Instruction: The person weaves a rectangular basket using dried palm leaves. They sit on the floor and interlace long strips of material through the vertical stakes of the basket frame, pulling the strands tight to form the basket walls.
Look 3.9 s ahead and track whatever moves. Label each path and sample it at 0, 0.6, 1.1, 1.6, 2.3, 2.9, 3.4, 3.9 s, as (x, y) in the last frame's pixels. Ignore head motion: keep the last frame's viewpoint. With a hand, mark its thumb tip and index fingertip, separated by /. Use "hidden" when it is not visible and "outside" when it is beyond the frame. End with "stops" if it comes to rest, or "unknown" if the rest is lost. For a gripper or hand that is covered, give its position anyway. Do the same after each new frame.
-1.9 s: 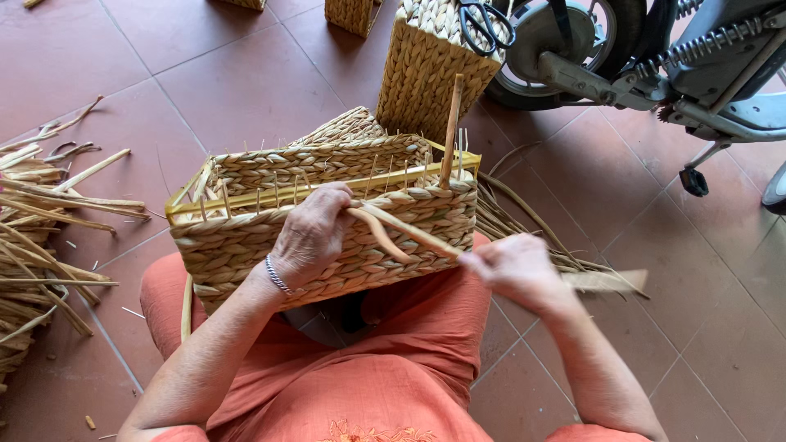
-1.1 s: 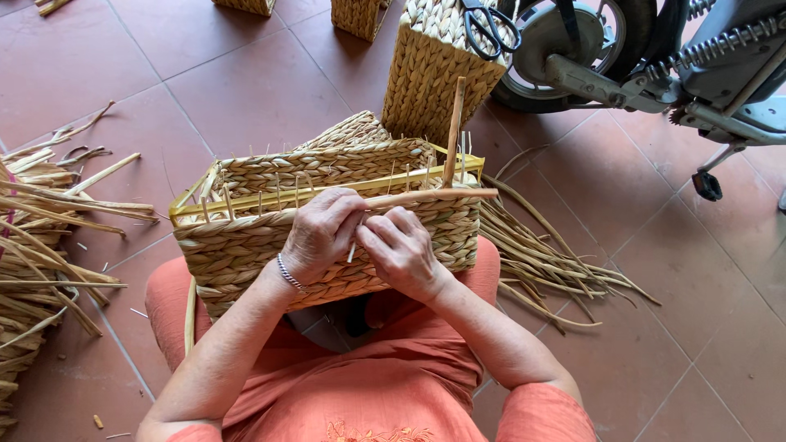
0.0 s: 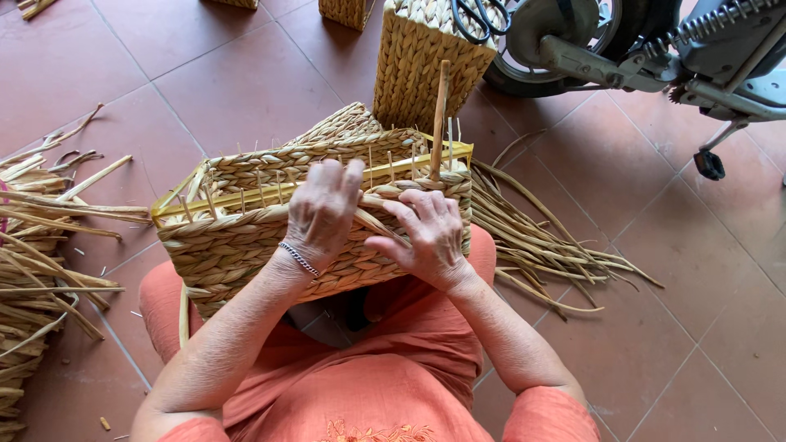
tan dried leaf strip: (378, 225) (397, 215) (399, 219) (495, 246) (535, 253) (441, 227) (420, 220) (435, 226)
left hand: (348, 181)/(353, 160) (379, 233)/(371, 208) (371, 220)/(366, 215) (373, 167)/(368, 166) (393, 221)/(394, 198) (397, 206)/(380, 201) (385, 203)/(387, 187) (385, 195)/(383, 176)
right hand: (373, 234)/(388, 204) (393, 192)/(402, 187) (382, 189)/(409, 182) (401, 201)/(405, 190) (407, 174)/(424, 176) (398, 168)/(424, 171) (400, 176)/(425, 177) (413, 171)/(438, 173)

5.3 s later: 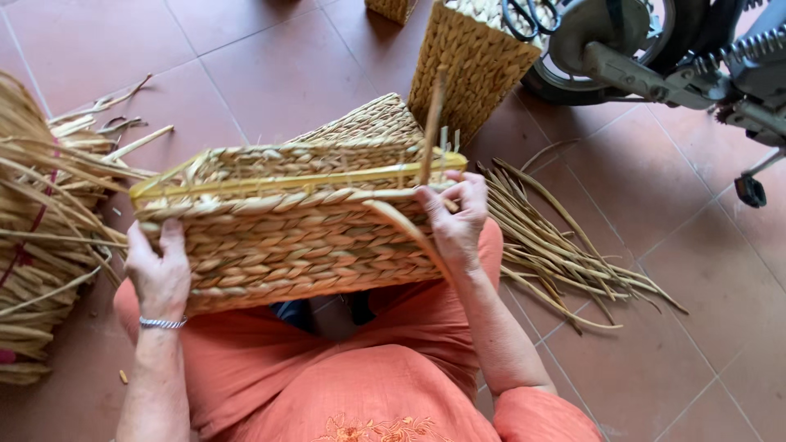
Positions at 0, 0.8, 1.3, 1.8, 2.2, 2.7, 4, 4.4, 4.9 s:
unfinished rectangular woven basket: (301, 227) (342, 217) (329, 193) (328, 190) (339, 194) (303, 210) (297, 225) stops
long pale dried leaf strip: hidden hidden hidden hidden (544, 216) (547, 205) (551, 250) (546, 277) (521, 268)
tan dried leaf strip: (411, 233) (398, 264) (391, 282) (395, 284) (423, 270) (443, 241) (514, 266) (458, 250) (451, 253)
left hand: (176, 216)/(156, 210) (334, 213)/(338, 203) (306, 228)/(307, 226) (309, 233)/(311, 224) (334, 219)/(335, 201) (364, 199)/(367, 188) (384, 185)/(394, 164) (402, 216)/(402, 187) (389, 207)/(394, 204)
right hand: (420, 189)/(441, 201) (451, 223)/(453, 219) (479, 203)/(477, 185) (468, 205)/(464, 192) (480, 187)/(482, 181) (461, 199)/(469, 191) (438, 218)/(441, 208) (432, 174)/(437, 169) (412, 188)/(440, 185)

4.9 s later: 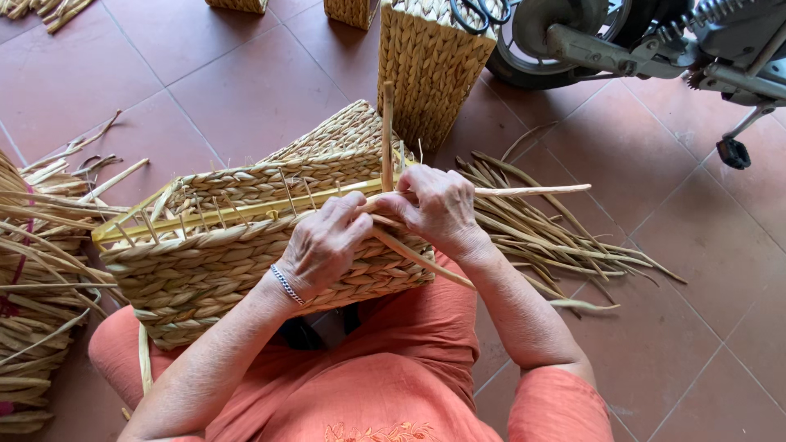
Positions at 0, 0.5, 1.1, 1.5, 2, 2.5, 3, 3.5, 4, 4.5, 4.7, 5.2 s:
long pale dried leaf strip: (497, 268) (491, 273) (481, 272) (561, 244) (524, 147) (473, 203) (432, 212) (417, 219) (479, 219) (425, 226) (427, 229) (450, 245)
tan dried leaf strip: (424, 260) (479, 234) (476, 226) (499, 221) (478, 261) (468, 293) (461, 299) (468, 313) (461, 303) (505, 183) (503, 191) (507, 137)
left hand: (356, 222)/(360, 219) (364, 194)/(365, 168) (363, 210)/(388, 183) (366, 219)/(389, 185) (403, 228)/(386, 172) (377, 223)/(377, 203) (379, 216)/(375, 200) (384, 203)/(371, 201) (385, 196)/(370, 157) (393, 195)/(382, 196) (393, 210)/(404, 185) (404, 222)/(403, 211)
right hand: (377, 199)/(407, 193) (393, 233)/(412, 205) (402, 245)/(400, 215) (415, 221)/(407, 201) (392, 196)/(398, 198) (395, 202)/(404, 193) (394, 199)/(413, 200) (403, 214)/(415, 219) (407, 248)/(409, 218) (423, 206)/(428, 197) (430, 210)/(436, 196) (441, 174)/(441, 172)

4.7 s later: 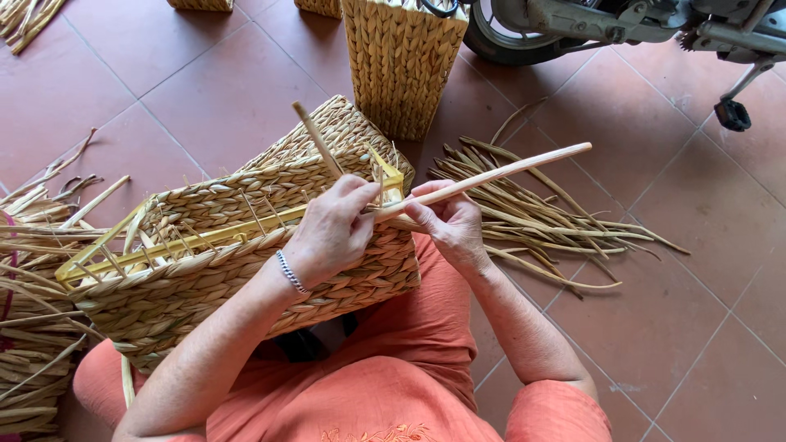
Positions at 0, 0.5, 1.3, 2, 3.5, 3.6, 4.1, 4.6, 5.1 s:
long pale dried leaf strip: (411, 226) (434, 242) (470, 256) (446, 259) (510, 210) (547, 183) (551, 157) (517, 213) (484, 300)
tan dried leaf strip: (485, 178) (479, 123) (487, 187) (468, 182) (467, 184) (470, 184) (464, 181) stops
left hand: (370, 212)/(379, 185) (385, 223)/(382, 211) (371, 230)/(368, 226) (381, 197)/(381, 178) (390, 223)/(384, 217) (388, 218)/(384, 212) (388, 210)/(381, 215) (369, 191)/(366, 172) (379, 198)/(368, 191)
right hand: (411, 206)/(417, 190) (415, 170)/(415, 168) (387, 202)/(398, 205) (443, 270)/(442, 250) (407, 264)/(417, 257) (407, 238)/(410, 224) (404, 221)/(405, 221) (531, 204)/(527, 188) (476, 213)/(470, 195)

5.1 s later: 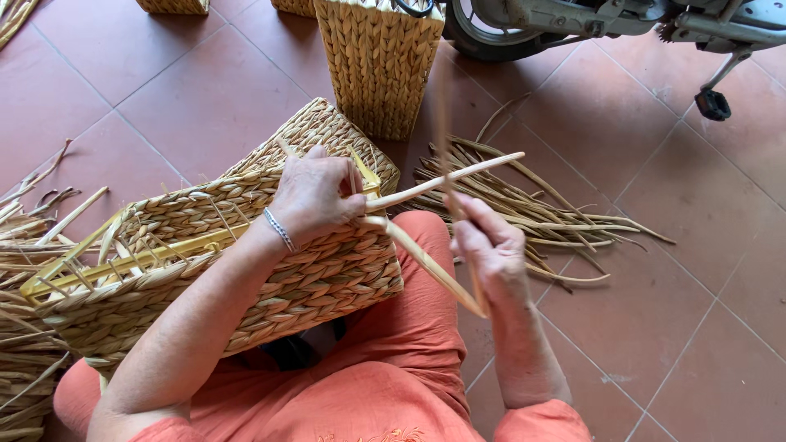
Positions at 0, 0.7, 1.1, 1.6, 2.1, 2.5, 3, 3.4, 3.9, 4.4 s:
long pale dried leaf strip: (473, 301) (397, 289) (410, 292) (443, 293) (436, 236) (416, 196) (463, 196) (481, 207) (462, 196) (448, 185)
tan dried leaf strip: (446, 178) (355, 139) (393, 187) (404, 213) (416, 243) (427, 268) (432, 256) (449, 259) (407, 233) (425, 230)
left hand: (365, 201)/(355, 195) (369, 212)/(370, 206) (370, 204)/(367, 198) (372, 207)/(364, 193) (373, 229)/(407, 214) (375, 250)/(395, 212) (381, 239)/(396, 218) (373, 232)/(389, 196) (360, 226)/(378, 193) (369, 204)/(364, 202)
right hand: (462, 214)/(457, 196) (388, 227)/(378, 201) (392, 218)/(388, 210) (382, 210)/(373, 206) (403, 177)/(405, 185) (452, 179)/(456, 183) (496, 167)/(494, 166) (526, 194)/(532, 198) (405, 240)/(412, 236) (442, 233)/(455, 238)

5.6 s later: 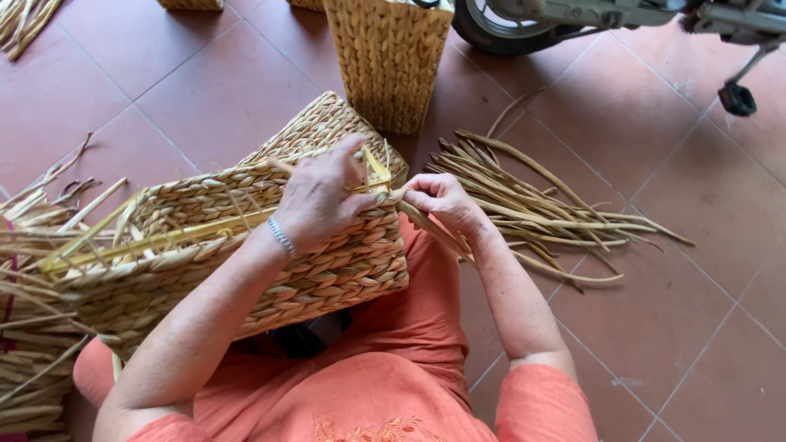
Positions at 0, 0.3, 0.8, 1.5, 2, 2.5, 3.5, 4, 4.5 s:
unfinished rectangular woven basket: (236, 252) (241, 255) (242, 269) (233, 275) (244, 197) (256, 215) (202, 248) (190, 241) (224, 227)
long pale dried leaf strip: (436, 230) (448, 261) (436, 233) (312, 291) (275, 316) (267, 326) (272, 358) (256, 362) (262, 353)
tan dried leaf strip: (430, 227) (415, 222) (380, 211) (282, 180) (214, 182) (262, 242) (196, 292) (216, 257) (219, 269)
left hand: (370, 187)/(361, 131) (388, 212)/(391, 184) (414, 173)/(401, 162) (195, 248)/(196, 241) (101, 229)/(78, 225) (165, 257)/(160, 243) (188, 279)/(185, 247) (175, 296)/(158, 285) (176, 280)/(164, 286)
right hand: (406, 193)/(401, 200) (411, 192)/(405, 197) (438, 161)/(410, 168) (380, 157)/(360, 157) (355, 142)/(341, 132) (384, 215)/(379, 198) (214, 300)/(203, 280) (229, 265)/(233, 248) (246, 265)/(269, 267)

